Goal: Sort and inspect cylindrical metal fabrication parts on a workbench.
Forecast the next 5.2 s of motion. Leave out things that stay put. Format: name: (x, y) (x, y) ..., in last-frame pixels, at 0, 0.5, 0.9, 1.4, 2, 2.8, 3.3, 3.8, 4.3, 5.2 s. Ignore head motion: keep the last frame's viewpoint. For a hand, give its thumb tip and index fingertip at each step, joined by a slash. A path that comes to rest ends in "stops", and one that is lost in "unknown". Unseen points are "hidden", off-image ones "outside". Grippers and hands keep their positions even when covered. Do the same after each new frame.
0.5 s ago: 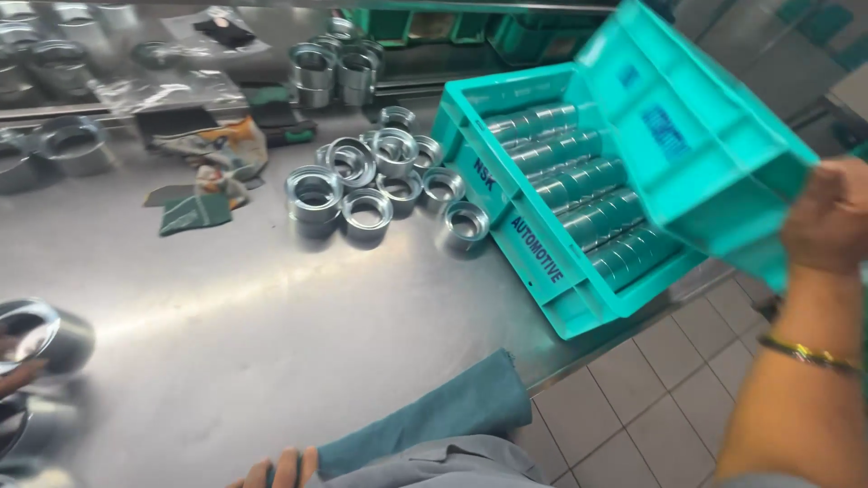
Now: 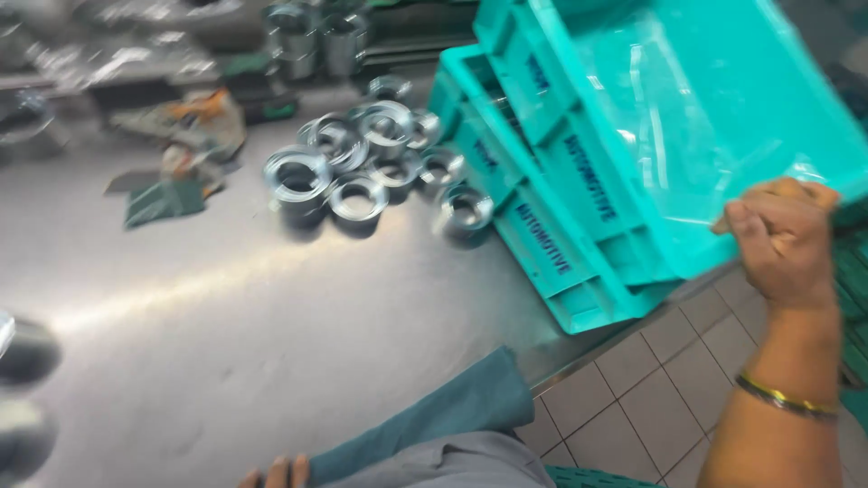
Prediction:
teal plastic crate with clear liner: (678, 129) (662, 129) (646, 130) stops
bunch of wide stacked steel rings: (315, 167) (315, 167) (315, 167) (321, 163) (313, 313) (754, 64) hidden hidden hidden hidden
bunch of small stacked steel rings: (388, 156) (388, 156) (388, 156) (388, 156) (388, 156) (388, 156) (388, 156) (388, 156) (376, 194) (420, 153)

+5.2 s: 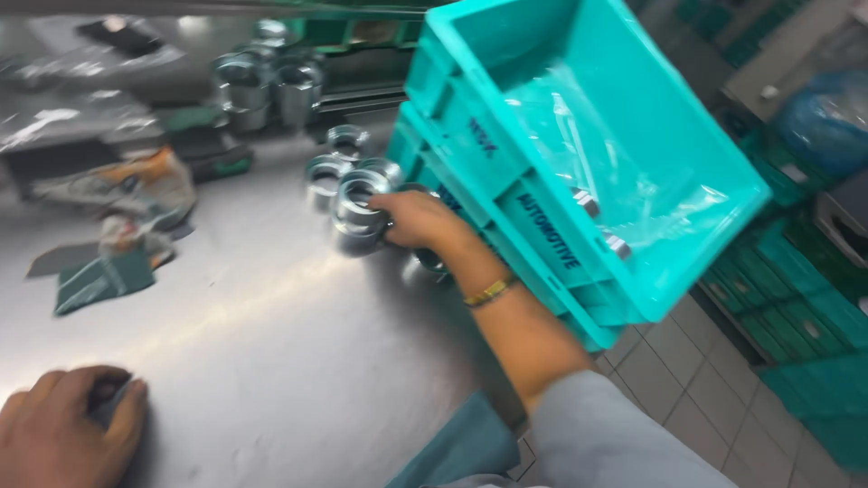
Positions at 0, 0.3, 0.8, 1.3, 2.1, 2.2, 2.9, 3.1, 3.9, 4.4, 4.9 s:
bunch of small stacked steel rings: (369, 209) (362, 223) (321, 321) (640, 164) (607, 233) stops
small steel ring: (429, 260) (429, 260) (429, 260) (429, 260) (400, 293) (378, 302) (229, 253) stops
small steel ring: (347, 141) (347, 141) (347, 141) (347, 141) (347, 141) (347, 141) (346, 161) (354, 166) (350, 164) (354, 157) (366, 205)
left hand: (138, 396)/(117, 386) (140, 381)/(119, 377) (153, 373)/(136, 376) (140, 372)/(123, 376) (124, 402)/(111, 403) (125, 404)/(112, 405) (118, 412)/(102, 413) (119, 413)/(104, 415) (123, 414)/(108, 415) (124, 411)/(109, 414) (127, 403)/(112, 404)
right hand: (395, 236)/(370, 205) (373, 258)/(356, 233) (322, 334)/(314, 320) (626, 167)/(626, 155) (398, 302)/(391, 262) (390, 294)/(378, 260) (364, 153)/(349, 134) (376, 187)/(357, 178) (328, 170)/(345, 169) (354, 133)/(355, 136) (360, 199)/(370, 196)

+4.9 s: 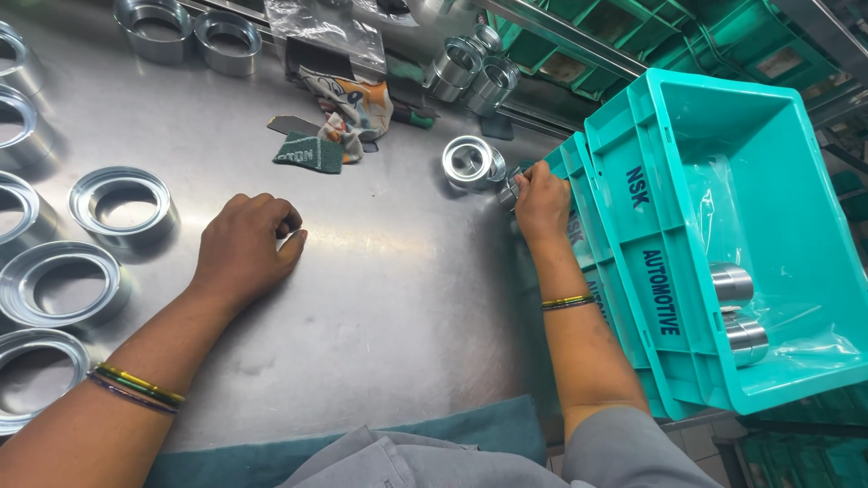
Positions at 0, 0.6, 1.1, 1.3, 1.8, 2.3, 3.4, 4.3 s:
small steel ring: (467, 160) (467, 160) (499, 148) (505, 148) (537, 177) outside hidden hidden
small steel ring: (518, 183) hidden hidden hidden (531, 179) (585, 232) hidden hidden
small steel ring: (462, 179) (460, 179) (475, 168) (476, 168) (474, 183) (699, 183) hidden hidden
small steel ring: (509, 198) hidden hidden hidden hidden (643, 251) hidden hidden
left hand: (300, 237)/(290, 231) (299, 237)/(290, 233) (301, 234)/(292, 232) (301, 232)/(290, 229) (317, 222)/(307, 217) (316, 222)/(304, 220) (336, 218)/(333, 215) (23, 101)/outside
right hand: (516, 175)/(527, 176) (480, 198)/(474, 161) (493, 176)/(501, 162) (484, 192)/(505, 160) (496, 195)/(493, 180) (646, 211)/(632, 195) (598, 273)/(601, 250) (381, 310)/(384, 301)

